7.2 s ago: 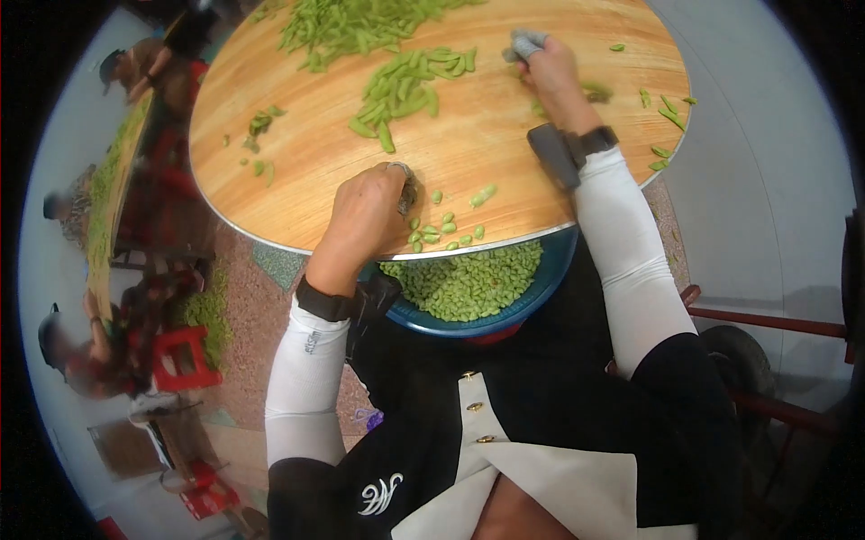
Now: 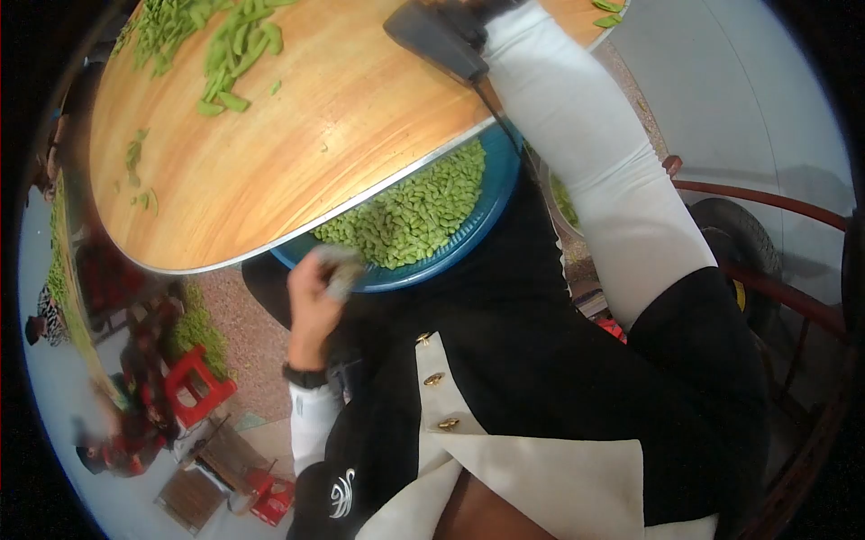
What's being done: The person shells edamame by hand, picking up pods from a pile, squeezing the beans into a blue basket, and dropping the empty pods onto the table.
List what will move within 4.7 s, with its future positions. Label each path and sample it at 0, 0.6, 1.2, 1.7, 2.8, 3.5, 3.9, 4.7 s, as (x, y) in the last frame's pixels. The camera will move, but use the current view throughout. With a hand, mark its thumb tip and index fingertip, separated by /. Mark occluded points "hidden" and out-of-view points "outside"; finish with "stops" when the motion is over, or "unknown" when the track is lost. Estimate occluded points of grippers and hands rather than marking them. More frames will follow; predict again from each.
green edamame pod: hidden hidden hidden hidden hidden (144, 144) (129, 198) (249, 70)

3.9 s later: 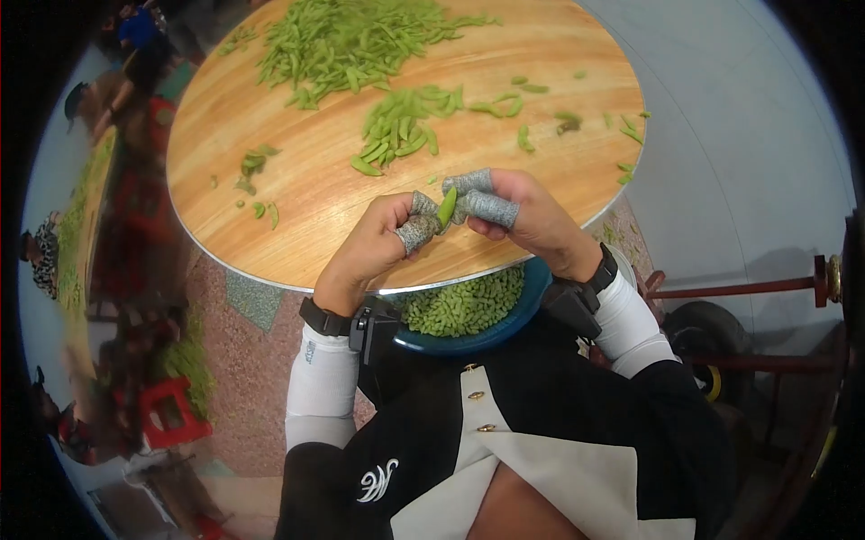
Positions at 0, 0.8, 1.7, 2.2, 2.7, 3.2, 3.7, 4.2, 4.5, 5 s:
green edamame pod: (447, 207) (486, 197) (475, 202) (474, 203) (460, 214) (490, 195) (568, 137) stops
green edamame pod: hidden hidden hidden hidden hidden hidden (441, 133) (509, 169) (519, 177) (505, 177)
left hand: (440, 227)/(442, 228) (486, 210)/(485, 214) (476, 203)/(486, 220) (490, 209)/(480, 206) (467, 213)/(471, 218) (476, 251)/(478, 236) (441, 148)/(426, 144) (500, 194)/(492, 181) (506, 203)/(500, 188) (496, 205)/(491, 185)
right hand: (467, 199)/(458, 206) (517, 192)/(506, 195) (507, 206)/(501, 207) (501, 208)/(496, 209) (492, 232)/(492, 222) (518, 190)/(512, 185) (569, 168)/(563, 160) (531, 192)/(517, 191) (534, 200)/(524, 201) (515, 190)/(512, 195)

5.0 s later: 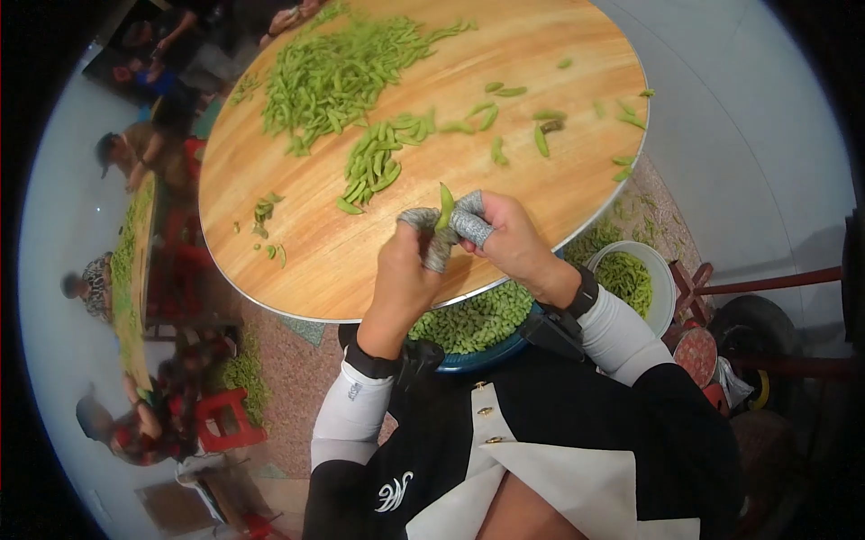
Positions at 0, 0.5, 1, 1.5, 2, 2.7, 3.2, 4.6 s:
green edamame pod: (445, 208) (433, 211) (427, 222) (422, 249) (433, 247) (442, 227) stops
left hand: (442, 237)/(433, 219) (420, 224)/(426, 224) (421, 232)/(428, 238) (421, 249)/(424, 248) (436, 263)/(435, 250) (441, 250)/(443, 250) (444, 263)/(442, 258) (438, 256)/(439, 257)
right hand: (453, 221)/(452, 227) (442, 228)/(441, 231) (443, 241)/(442, 241) (456, 263)/(451, 252) (458, 251)/(451, 239) (468, 233)/(464, 230) (462, 246)/(460, 253) (454, 251)/(454, 248)

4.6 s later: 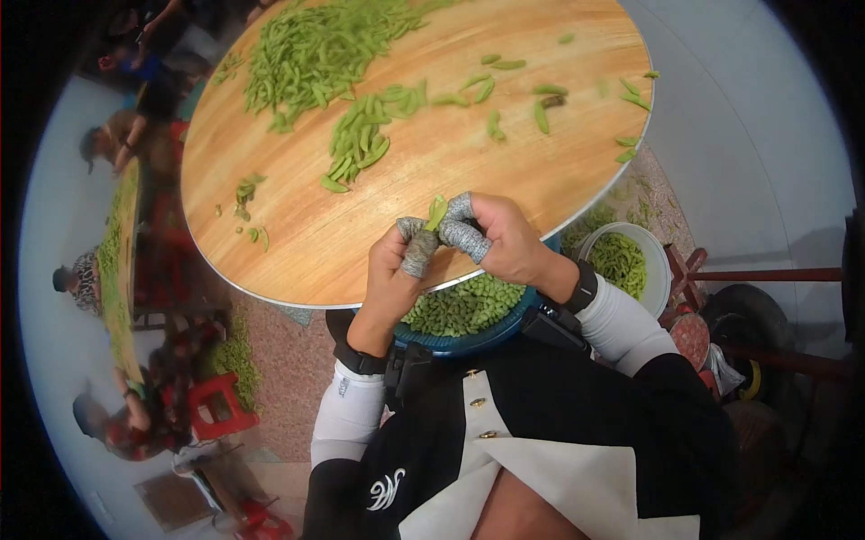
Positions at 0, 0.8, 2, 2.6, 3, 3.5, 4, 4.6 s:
green edamame pod: (437, 213) (418, 237) (417, 233) (426, 220) (423, 219) (419, 229) stops
left hand: (429, 239)/(430, 239) (409, 228)/(424, 231) (420, 238)/(413, 223) (425, 231)/(421, 224) (414, 233)/(413, 228) (413, 240)/(408, 230) stops
right hand: (447, 233)/(448, 231) (447, 267)/(446, 251) (442, 245)/(435, 229) (434, 227)/(429, 228) (429, 228)/(423, 230) (424, 240)/(419, 238) (426, 236)/(420, 238) (431, 232)/(423, 236)

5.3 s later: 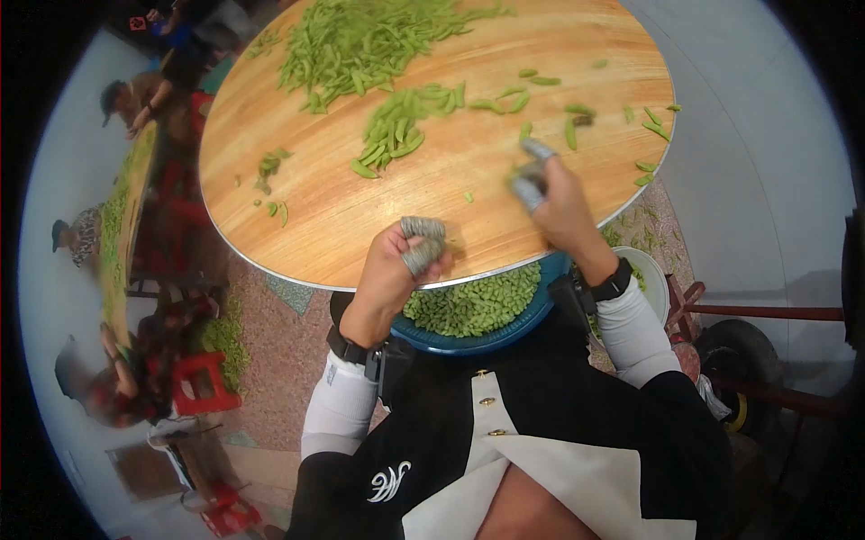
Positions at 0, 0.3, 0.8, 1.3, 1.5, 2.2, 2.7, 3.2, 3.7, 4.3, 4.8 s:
green edamame pod: (515, 180) (522, 174) (533, 165) stops
green edamame pod: hidden hidden hidden (459, 188) (461, 190) (459, 195) (463, 194) (465, 194) (439, 212) (528, 171) (550, 157)
left hand: (435, 244)/(438, 232) (427, 222)/(425, 216) (400, 159)/(395, 154) (442, 217)/(437, 197) (445, 222)/(439, 202) (450, 221)/(441, 204) (437, 207)/(449, 215) (452, 207)/(452, 211) (439, 214)/(446, 219) (452, 262)/(472, 240) (347, 187)/(355, 168)
right hand: (515, 182)/(513, 170) (530, 173)/(531, 162) (488, 187)/(486, 187) (473, 204)/(467, 213) (473, 207)/(469, 216) (466, 208)/(464, 211) (469, 211)/(464, 212) (470, 211)/(470, 217) (462, 226)/(464, 218) (540, 183)/(539, 173) (511, 202)/(503, 191)

